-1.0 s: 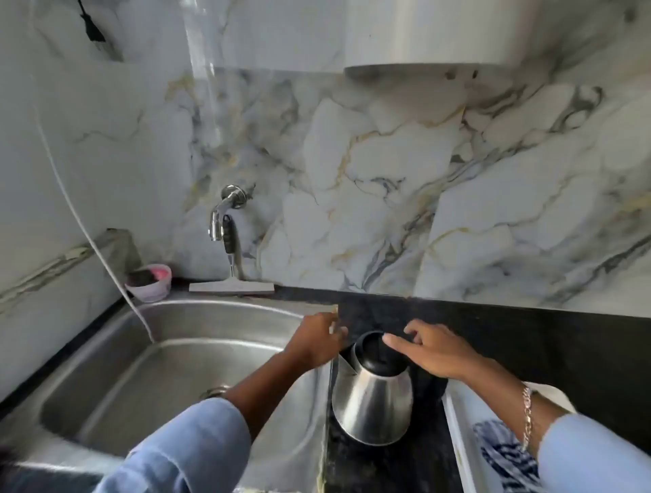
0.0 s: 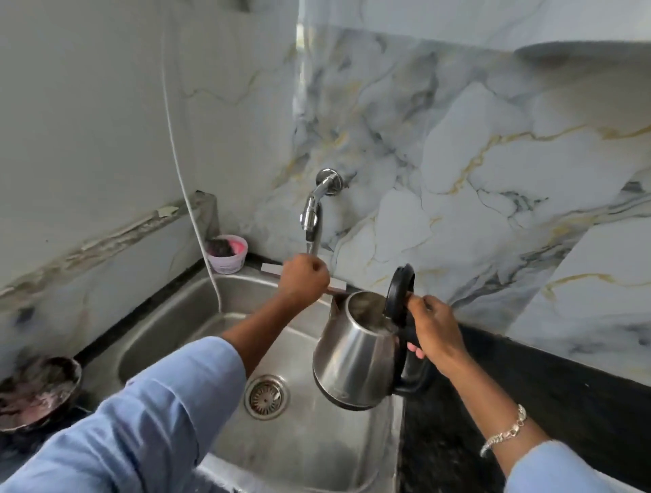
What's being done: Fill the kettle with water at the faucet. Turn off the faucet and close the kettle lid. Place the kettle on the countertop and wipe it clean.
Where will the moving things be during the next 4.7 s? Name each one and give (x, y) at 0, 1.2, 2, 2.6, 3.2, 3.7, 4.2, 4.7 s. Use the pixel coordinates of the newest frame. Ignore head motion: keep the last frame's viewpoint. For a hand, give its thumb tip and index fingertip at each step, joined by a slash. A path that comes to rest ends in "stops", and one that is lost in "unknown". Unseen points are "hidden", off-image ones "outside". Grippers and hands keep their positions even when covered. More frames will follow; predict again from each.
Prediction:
steel kettle with black lid and handle: (361, 351) (305, 269) (310, 284) (405, 390) (498, 468) (504, 476) (485, 474) (478, 469)
left hand: (318, 274)/(321, 287) (299, 221)/(309, 217) (320, 214)/(305, 216) (403, 340)/(396, 338) (493, 402)/(454, 414) (494, 406)/(499, 397) (475, 424)/(484, 384) (473, 427)/(477, 424)
right hand: (404, 295)/(410, 317) (344, 236)/(344, 257) (351, 245)/(358, 277) (464, 338)/(483, 382) (567, 411)/(567, 443) outside outside outside/(536, 485)

